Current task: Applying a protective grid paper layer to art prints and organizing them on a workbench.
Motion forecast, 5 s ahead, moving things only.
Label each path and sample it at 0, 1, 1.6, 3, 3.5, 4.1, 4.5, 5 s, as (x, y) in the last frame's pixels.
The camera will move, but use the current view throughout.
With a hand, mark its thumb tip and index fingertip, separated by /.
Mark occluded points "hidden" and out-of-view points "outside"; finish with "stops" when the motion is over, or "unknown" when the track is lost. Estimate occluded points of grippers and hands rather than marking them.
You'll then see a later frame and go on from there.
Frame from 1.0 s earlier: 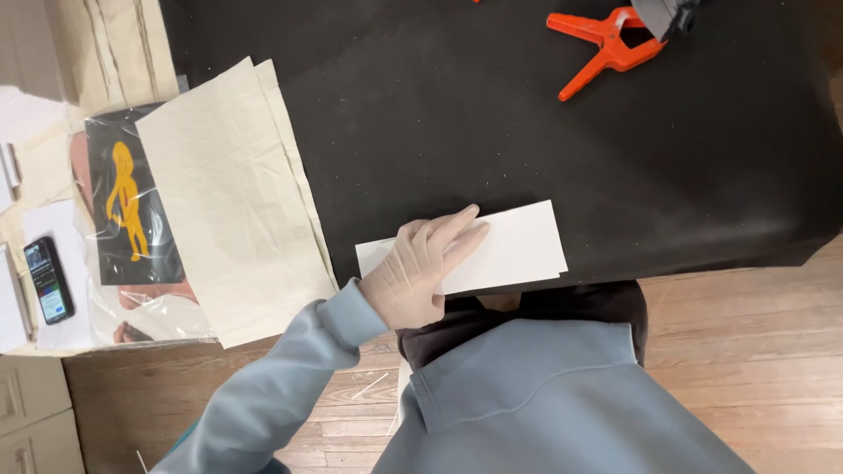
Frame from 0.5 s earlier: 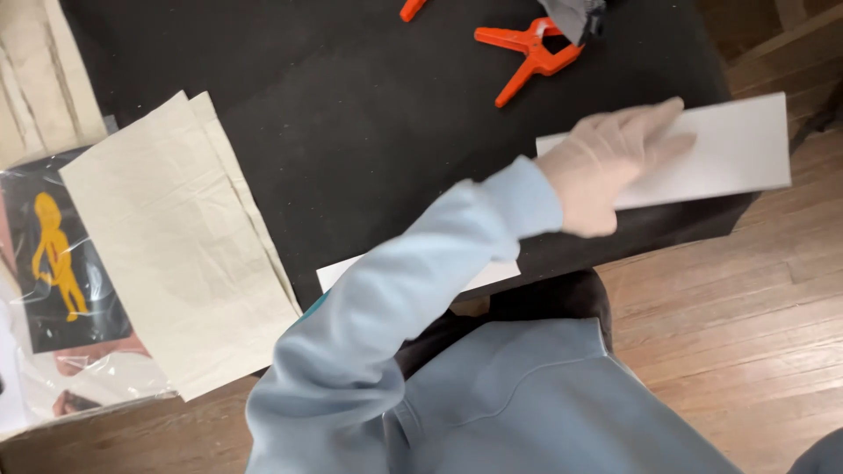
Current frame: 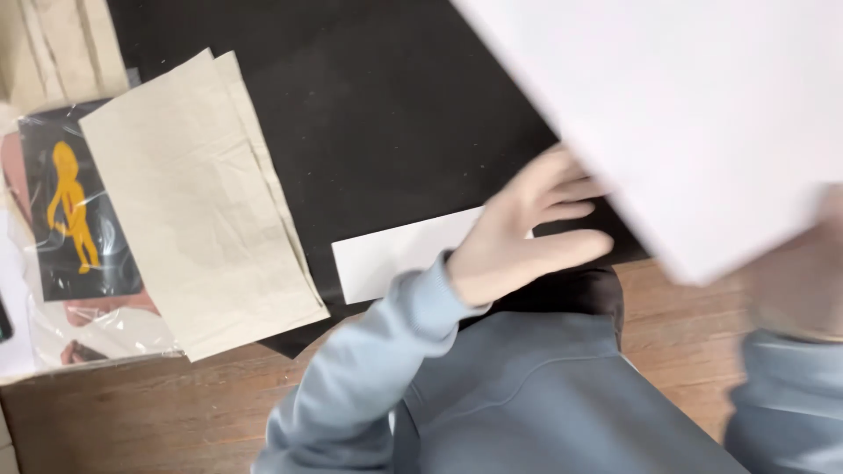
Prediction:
white paper strip: (646, 150) (539, 145) stops
white sheet with green grid: hidden (396, 177) (412, 194) (411, 200) (418, 212) (424, 209) (406, 209) (406, 199)
left hand: (595, 242)/(591, 147) (389, 301)/(357, 237) (391, 291)/(368, 248) (394, 306)/(370, 263) (390, 313)/(355, 266) (386, 315)/(367, 276) (386, 318)/(363, 276) (373, 308)/(377, 274)

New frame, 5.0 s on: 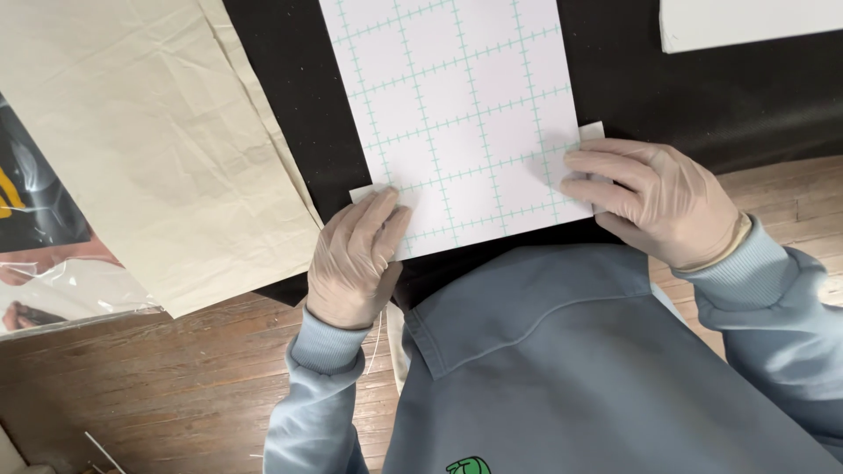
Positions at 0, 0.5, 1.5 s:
white sheet with green grid: (454, 103) (454, 96) (246, 54)
left hand: (391, 249)/(406, 206) (384, 252)/(402, 207) (97, 192)/outside
right hand: (602, 195)/(570, 179) (604, 193)/(568, 177) outside

